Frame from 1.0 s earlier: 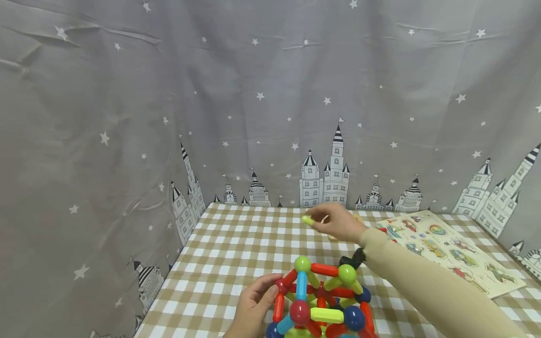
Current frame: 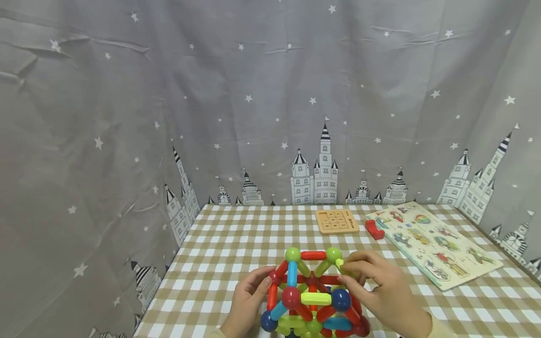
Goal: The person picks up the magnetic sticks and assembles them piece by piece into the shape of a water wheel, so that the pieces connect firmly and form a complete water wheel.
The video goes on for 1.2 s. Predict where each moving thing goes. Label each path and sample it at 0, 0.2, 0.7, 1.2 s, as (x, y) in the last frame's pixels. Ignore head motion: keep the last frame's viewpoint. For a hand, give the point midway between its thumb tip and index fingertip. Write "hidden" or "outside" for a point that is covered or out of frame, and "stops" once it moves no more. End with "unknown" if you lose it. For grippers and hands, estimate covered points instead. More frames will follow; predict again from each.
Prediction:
lime green magnetic stick: (342, 267) (338, 274) stops

